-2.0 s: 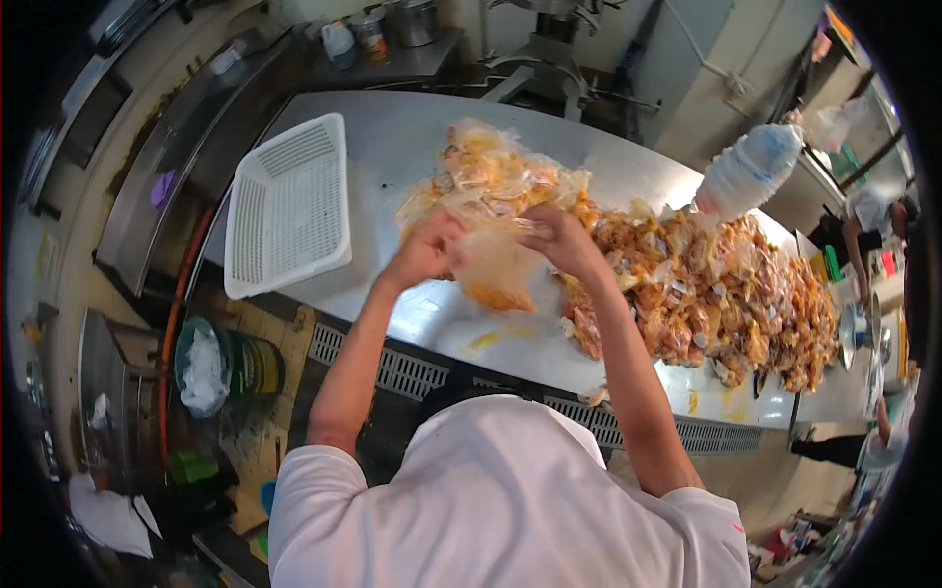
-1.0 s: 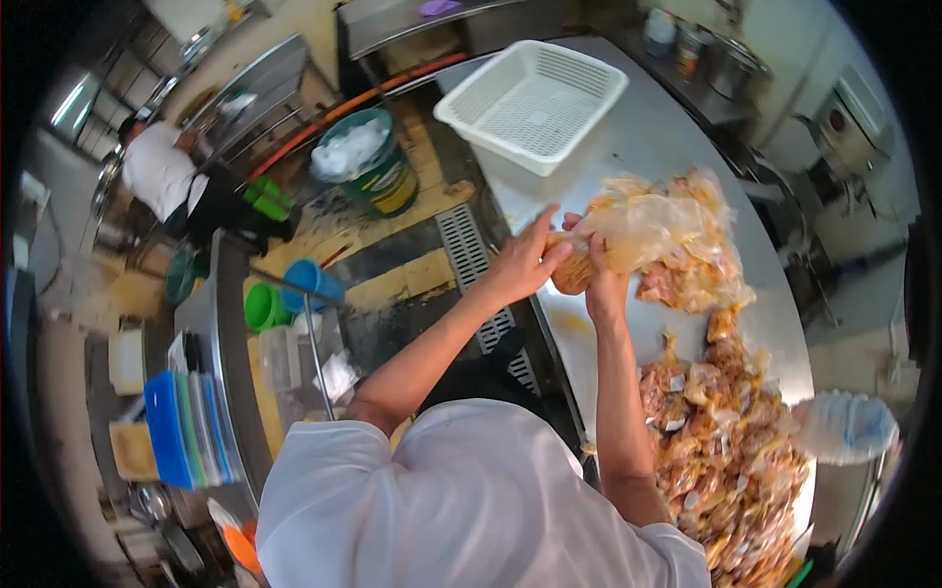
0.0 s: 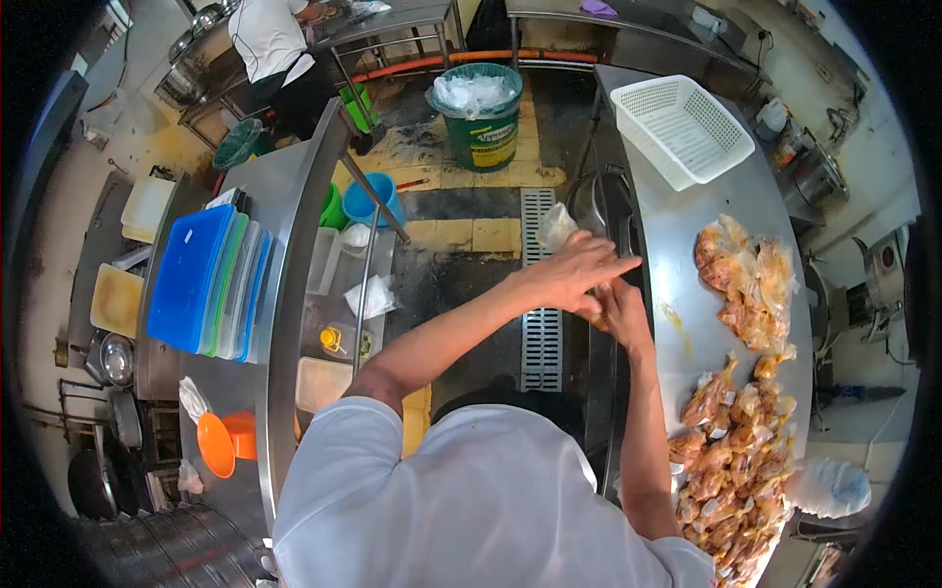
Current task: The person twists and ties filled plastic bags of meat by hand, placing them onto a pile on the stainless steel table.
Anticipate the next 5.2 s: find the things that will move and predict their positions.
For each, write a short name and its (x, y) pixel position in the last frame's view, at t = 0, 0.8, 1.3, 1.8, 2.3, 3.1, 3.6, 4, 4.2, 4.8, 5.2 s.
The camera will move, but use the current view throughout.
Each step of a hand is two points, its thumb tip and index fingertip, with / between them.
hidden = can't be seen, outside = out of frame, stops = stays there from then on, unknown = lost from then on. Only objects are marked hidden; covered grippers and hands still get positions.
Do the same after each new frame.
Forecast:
clear plastic bag of marinated meat: (589, 288) (692, 287) (760, 357) (751, 430) hidden hidden hidden hidden hidden hidden hidden
clear plastic bag of marinated meat: hidden hidden hidden (819, 267) (811, 243) (787, 256) (769, 285) (807, 285) (801, 283) (777, 269) (784, 283)
left hand: (615, 290)/(633, 259) (702, 284)/(715, 247) (763, 343)/(770, 338) (762, 415)/(769, 421) (792, 256)/(792, 256) (737, 265)/(743, 252) (731, 261)/(741, 259) (782, 288)/(783, 275) (796, 286)/(792, 269) (792, 241)/(795, 234) (745, 274)/(756, 283)
right hand: (601, 283)/(597, 280) (702, 279)/(702, 270) (765, 361)/(765, 352) (766, 434)/(775, 441) (784, 309)/(803, 305) (770, 299)/(778, 296) (758, 321)/(762, 325) (765, 287)/(789, 298) (764, 289)/(777, 291) (752, 288)/(745, 293) (758, 311)/(765, 314)

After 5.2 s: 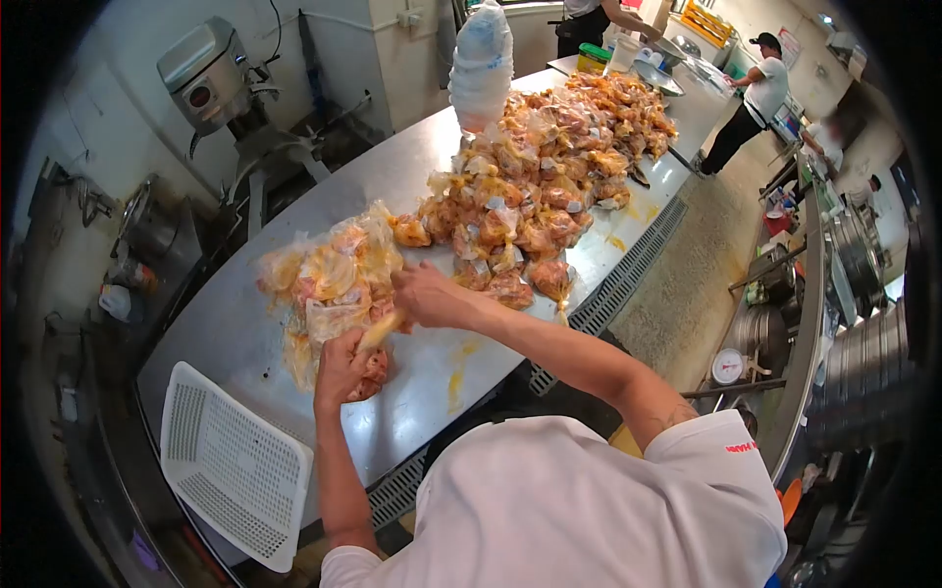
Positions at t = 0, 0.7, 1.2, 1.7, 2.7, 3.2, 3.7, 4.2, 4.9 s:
clear plastic bag of marinated meat: (391, 318) (362, 317) (410, 302) (510, 200) hidden hidden hidden hidden hidden
clear plastic bag of marinated meat: hidden hidden hidden hidden (384, 324) (428, 304) (386, 328) (407, 334) (383, 312)
left hand: (377, 352)/(376, 331) (378, 318)/(356, 292) (412, 307)/(406, 304) (394, 289)/(379, 277) (358, 301)/(359, 292) (405, 270)/(379, 233) (365, 296)/(356, 290) (400, 335)/(390, 311) (378, 311)/(365, 292)
right hand: (408, 310)/(405, 300) (376, 303)/(369, 296) (418, 304)/(417, 299) (528, 196)/(535, 187) (369, 311)/(364, 289) (400, 289)/(397, 281) (388, 344)/(395, 332) (412, 340)/(417, 334) (387, 295)/(380, 287)

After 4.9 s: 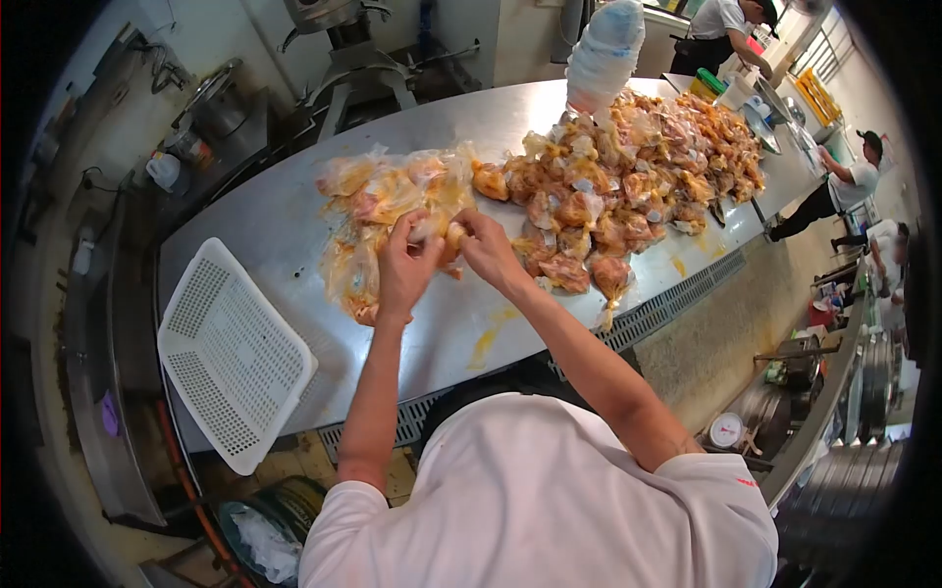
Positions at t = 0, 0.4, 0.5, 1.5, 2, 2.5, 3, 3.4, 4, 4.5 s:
clear plastic bag of marinated meat: (447, 245) (474, 240) (480, 242) hidden hidden hidden hidden hidden hidden hidden
clear plastic bag of marinated meat: (427, 172) (427, 172) (427, 172) (435, 171) (496, 210) (500, 224) (492, 246) (464, 221) (480, 238) (520, 239)
left hand: (444, 242)/(437, 219) (463, 232)/(455, 216) (472, 230)/(462, 218) (463, 190)/(455, 182) (452, 163)/(451, 165) (499, 202)/(499, 198) (486, 236)/(503, 206) (484, 265)/(489, 255) (470, 224)/(464, 199) (519, 236)/(515, 225)
right hand: (457, 230)/(452, 221) (473, 237)/(469, 232) (484, 243)/(479, 241) (566, 174)/(573, 147) (483, 172)/(480, 136) (486, 231)/(494, 179) (478, 245)/(471, 245) (473, 220)/(475, 215) (481, 230)/(478, 221) (523, 242)/(526, 231)

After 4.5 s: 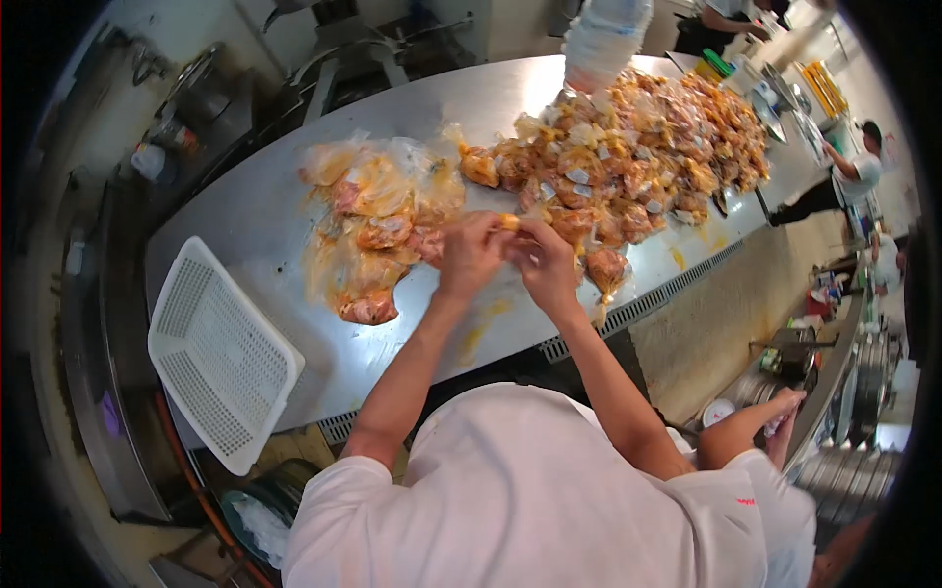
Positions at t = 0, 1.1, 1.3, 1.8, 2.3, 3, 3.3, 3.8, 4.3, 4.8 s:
clear plastic bag of marinated meat: hidden (422, 222) (432, 224) (468, 226) (462, 258) (459, 246) (465, 252) (511, 266) (553, 216) hidden
left hand: (507, 234)/(503, 223) (378, 186)/(371, 195) (426, 215)/(412, 175) (471, 192)/(468, 183) (428, 265)/(447, 233) (460, 240)/(456, 199) (453, 234)/(448, 214) (503, 242)/(500, 236) (483, 216)/(475, 206) (344, 253)/(334, 240)
right hand: (511, 242)/(514, 230) (464, 199)/(466, 191) (475, 207)/(474, 205) (453, 239)/(460, 211) (471, 266)/(465, 250) (465, 223)/(461, 209) (471, 241)/(470, 238) (510, 258)/(506, 254) (566, 204)/(567, 190) (426, 261)/(414, 238)

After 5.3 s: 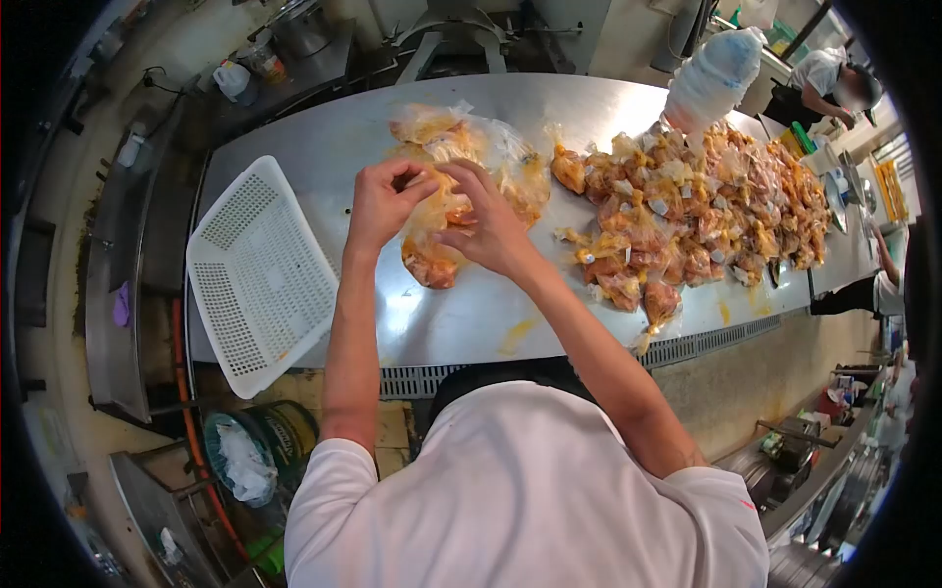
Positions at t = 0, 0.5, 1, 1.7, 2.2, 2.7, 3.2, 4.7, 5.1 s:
clear plastic bag of marinated meat: (433, 225) (455, 235) (519, 232) (518, 244) (517, 218) (548, 229) (593, 241) (580, 237) (580, 237)
clear plastic bag of marinated meat: hidden hidden hidden hidden hidden (443, 256) (443, 256) (502, 229) (525, 220)
left hand: (429, 184)/(423, 177) (422, 239)/(410, 229) (524, 213)/(511, 209) (475, 264)/(489, 242) (511, 215)/(506, 179) (536, 215)/(534, 199) (590, 250)/(581, 241) (515, 199)/(517, 180) (509, 230)/(507, 192)
right hand: (437, 218)/(441, 185) (505, 201)/(509, 201) (500, 246)/(494, 212) (528, 251)/(532, 233) (527, 216)/(524, 211) (551, 231)/(548, 224) (590, 242)/(596, 229) (471, 251)/(480, 222) (516, 195)/(506, 197)

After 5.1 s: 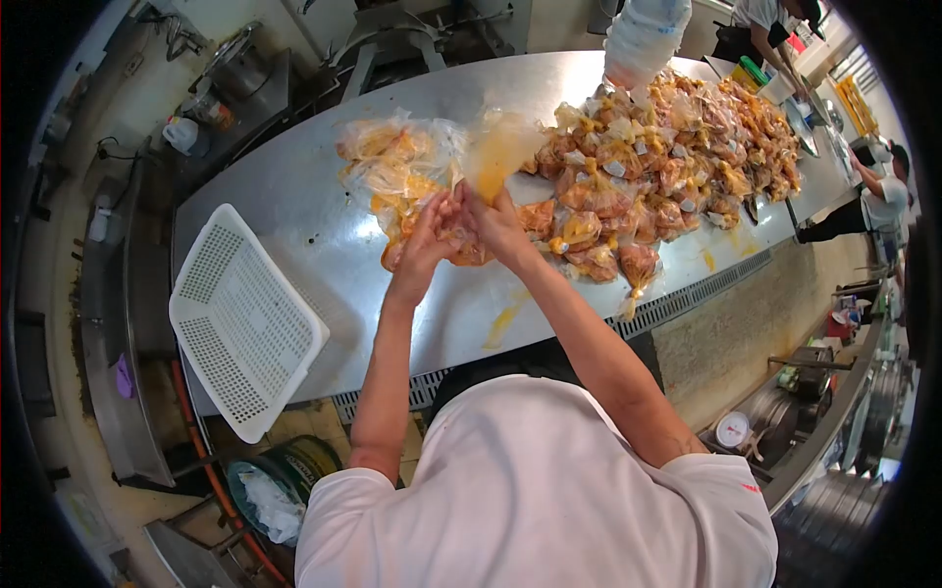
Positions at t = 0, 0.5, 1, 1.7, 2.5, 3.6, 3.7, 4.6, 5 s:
clear plastic bag of marinated meat: (475, 213) (458, 237) (453, 213) (473, 221) hidden hidden hidden hidden hidden
clear plastic bag of marinated meat: hidden (407, 245) (407, 245) (407, 245) (406, 233) (433, 218) (441, 211) (480, 243) (435, 247)
left hand: (458, 228)/(451, 190) (391, 179)/(370, 162) (500, 272)/(513, 260) (452, 205)/(447, 195) (391, 184)/(376, 171) (431, 193)/(418, 191) (452, 179)/(428, 180) (428, 249)/(435, 247) (428, 233)/(430, 240)
right hand: (461, 190)/(452, 195) (467, 244)/(465, 233) (455, 204)/(455, 193) (471, 217)/(470, 217) (569, 204)/(570, 184) (452, 194)/(464, 152) (451, 219)/(477, 146) (493, 254)/(476, 236) (445, 262)/(447, 241)

